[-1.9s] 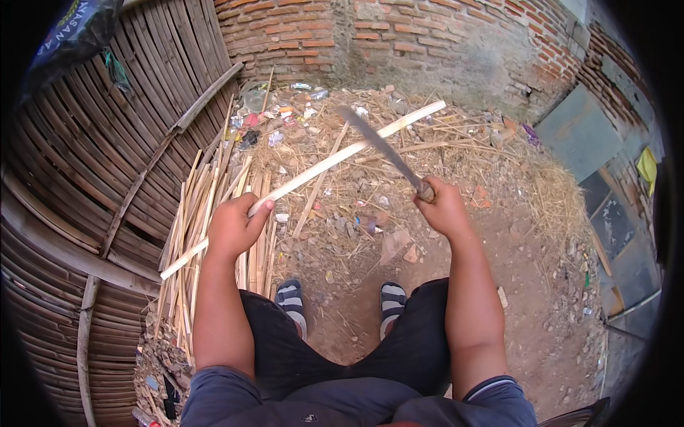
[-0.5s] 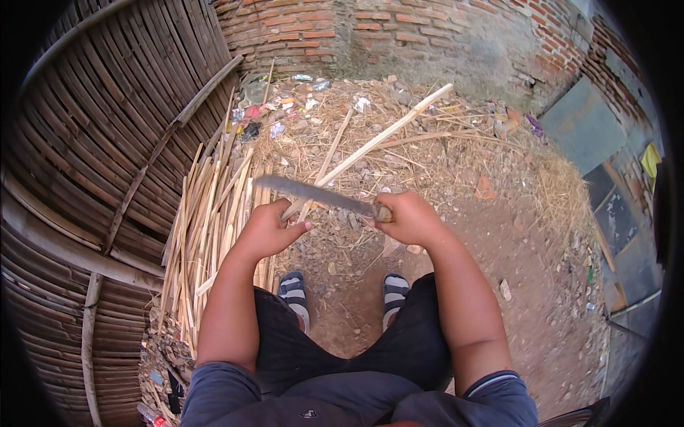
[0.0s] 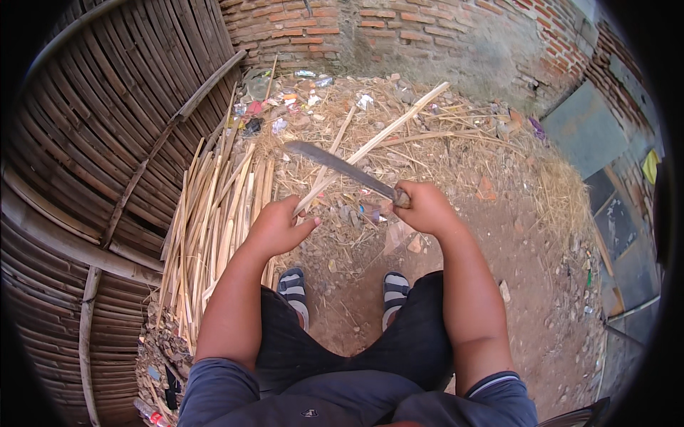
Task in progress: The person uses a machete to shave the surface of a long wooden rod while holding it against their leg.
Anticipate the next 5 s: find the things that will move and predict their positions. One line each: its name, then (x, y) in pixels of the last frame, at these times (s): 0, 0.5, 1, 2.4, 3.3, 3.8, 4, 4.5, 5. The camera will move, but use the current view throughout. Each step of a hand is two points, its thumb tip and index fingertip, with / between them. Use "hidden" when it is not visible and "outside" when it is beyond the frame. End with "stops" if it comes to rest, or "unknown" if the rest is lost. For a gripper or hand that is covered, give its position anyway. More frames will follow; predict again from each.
machete with wooden handle: (348, 170) (331, 179) (354, 159) (328, 192) (425, 127) (337, 186) (378, 150) (332, 195) (348, 174)
long pale wooden strip: (340, 170) (347, 179) (335, 190) (336, 189) (329, 174) (336, 175) (331, 180) (335, 188) (332, 189)
left hand: (317, 225)/(297, 218) (327, 224)/(308, 218) (322, 224)/(298, 219) (310, 218)/(293, 216) (298, 214)/(279, 214) (300, 222)/(286, 222) (304, 229)/(286, 228) stops
right hand: (394, 210)/(397, 198) (378, 216)/(382, 204) (385, 203)/(391, 195) (378, 220)/(385, 206) (430, 179)/(441, 174) (391, 211)/(397, 199) (408, 195)/(418, 186) (383, 219)/(392, 206) (390, 211)/(397, 199)

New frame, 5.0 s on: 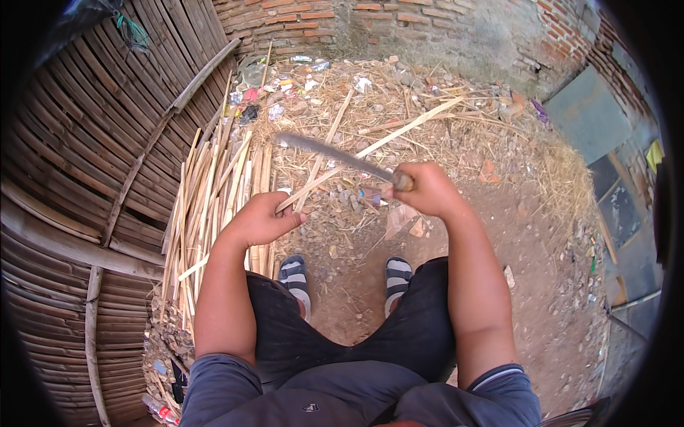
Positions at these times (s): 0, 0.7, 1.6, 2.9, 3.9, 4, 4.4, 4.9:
machete with wooden handle: (345, 158) (338, 174) (384, 132) (374, 132) (337, 156) (387, 115) (322, 161) (333, 151)
long pale wooden strip: (328, 174) (321, 174) (315, 162) (316, 153) (315, 168) (311, 161) (329, 173) (317, 158)
left hand: (304, 220)/(286, 220) (291, 207)/(273, 206) (284, 199)/(264, 202) (276, 185)/(268, 186) (287, 198)/(266, 200) (285, 194)/(263, 197) (306, 210)/(286, 211) (297, 202)/(277, 202)
right hand: (390, 195)/(397, 183) (391, 201)/(400, 188) (414, 176)/(422, 170) (410, 177)/(420, 169) (377, 192)/(391, 182) (401, 172)/(414, 169) (360, 209)/(373, 193) (374, 192)/(382, 171)

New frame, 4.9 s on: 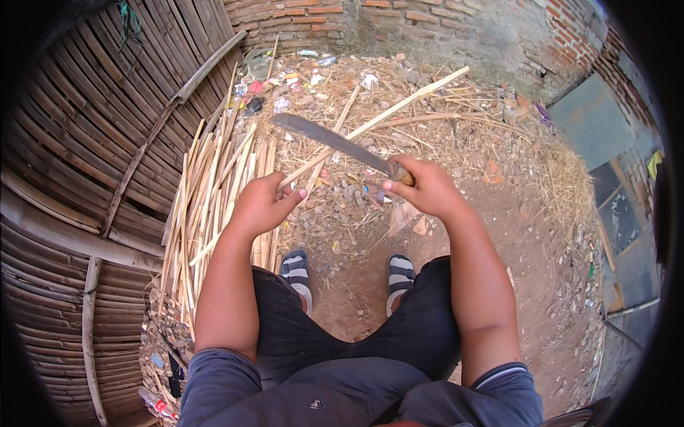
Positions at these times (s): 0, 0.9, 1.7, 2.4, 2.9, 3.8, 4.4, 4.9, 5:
machete with wooden handle: (343, 145) (326, 160) (398, 106) (423, 106) (375, 118) (450, 103) (426, 97) (379, 122) (422, 108)
long pale wooden strip: (327, 152) (337, 161) (329, 156) (333, 159) (326, 147) (319, 141) (331, 153) (333, 157) (330, 161)
left hand: (305, 196)/(284, 195) (310, 205)/(288, 203) (309, 201)/(291, 201) (312, 208)/(293, 202) (304, 201)/(282, 196) (292, 186)/(268, 188) (306, 210)/(285, 206) stops
right hand: (383, 188)/(391, 168) (392, 179)/(396, 172) (424, 158)/(429, 154) (436, 156)/(442, 153) (416, 159)/(422, 157) (449, 151)/(455, 150) (443, 150)/(450, 151) (426, 159)/(430, 156) (440, 159)/(447, 155)

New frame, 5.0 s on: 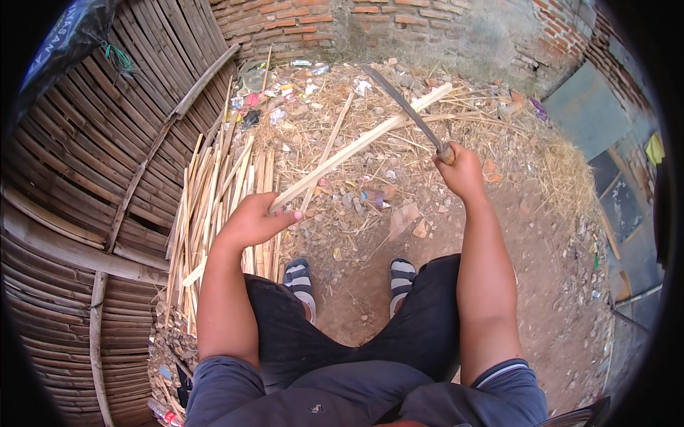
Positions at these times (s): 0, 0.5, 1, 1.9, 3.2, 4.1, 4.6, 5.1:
machete with wooden handle: (410, 111) (344, 152) (340, 160) (343, 164) (331, 179) (463, 101) (308, 186) (319, 180)
long pale wooden strip: (323, 170) (320, 166) (325, 174) (313, 167) (319, 165) (309, 150) (334, 161) (343, 169)
left hand: (301, 217)/(283, 219) (292, 216)/(277, 218) (301, 217)/(286, 217) (288, 214)/(273, 215) (295, 214)/(280, 215) (287, 204)/(271, 210) (318, 207)/(299, 210) (322, 214)/(304, 217)
right hand: (432, 161)/(438, 156) (404, 171)/(408, 166) (402, 184)/(400, 176) (393, 189)/(397, 181) (397, 183)/(395, 176) (447, 150)/(456, 149) (376, 193)/(377, 184) (383, 193)/(384, 184)

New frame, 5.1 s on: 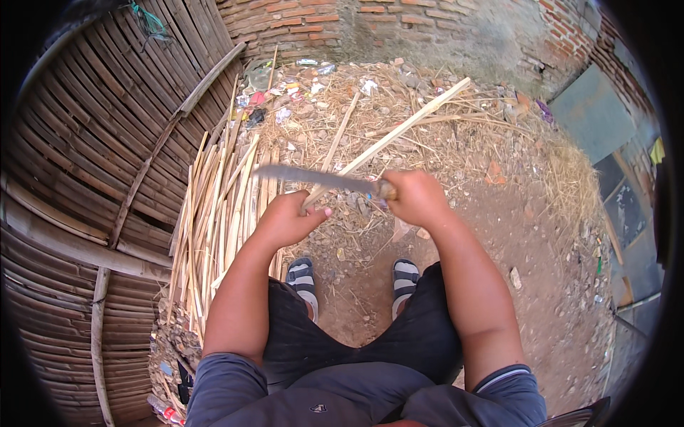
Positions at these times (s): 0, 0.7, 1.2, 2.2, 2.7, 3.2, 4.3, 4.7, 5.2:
machete with wooden handle: (325, 179) (338, 165) (389, 119) (339, 164) (396, 127) (435, 111) (337, 173) (407, 119) (347, 156)
long pale wooden strip: (349, 169) (345, 161) (330, 164) (325, 162) (322, 161) (318, 158) (318, 161) (311, 160) (316, 155)
left hand: (328, 214)/(309, 216) (317, 211)/(302, 212) (304, 207)/(283, 209) (299, 203)/(277, 208) (304, 200)/(282, 204) (301, 200)/(277, 203) stops
right hand: (389, 193)/(390, 185) (402, 182)/(404, 173) (424, 169)/(428, 159) (406, 182)/(403, 172) (425, 172)/(428, 164) (446, 163)/(453, 158) (393, 197)/(394, 186) (427, 169)/(436, 160) (404, 185)/(404, 175)

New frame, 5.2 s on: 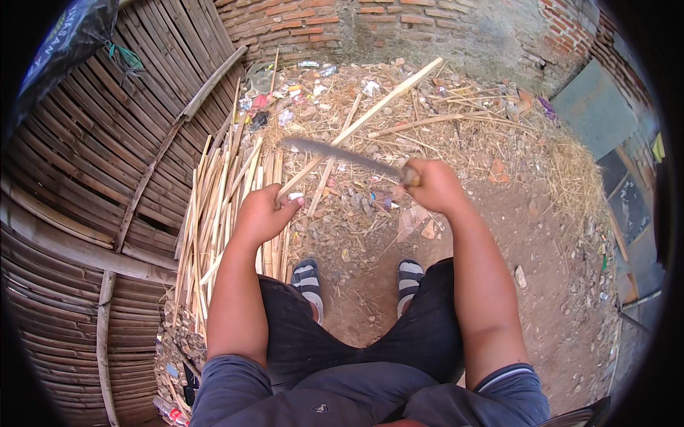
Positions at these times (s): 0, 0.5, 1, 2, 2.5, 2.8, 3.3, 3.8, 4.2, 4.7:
machete with wooden handle: (351, 157) (339, 173) (399, 129) (350, 164) (362, 147) (398, 128) (338, 180) (385, 129) (386, 130) (345, 177)
long pale wooden strip: (320, 157) (325, 161) (322, 163) (331, 170) (330, 160) (324, 157) (328, 161) stops
left hand: (303, 204)/(282, 207) (308, 207)/(289, 208) (306, 205)/(286, 207) (308, 214)/(289, 215) stops
right hand: (407, 185)/(407, 176) (398, 196)/(397, 185) (425, 176)/(431, 167) (404, 190)/(407, 175) (411, 183)/(416, 172) (425, 171)/(430, 163) (398, 188)/(401, 182) (422, 173)/(427, 167) (426, 172)/(428, 164) (403, 196)/(406, 182)

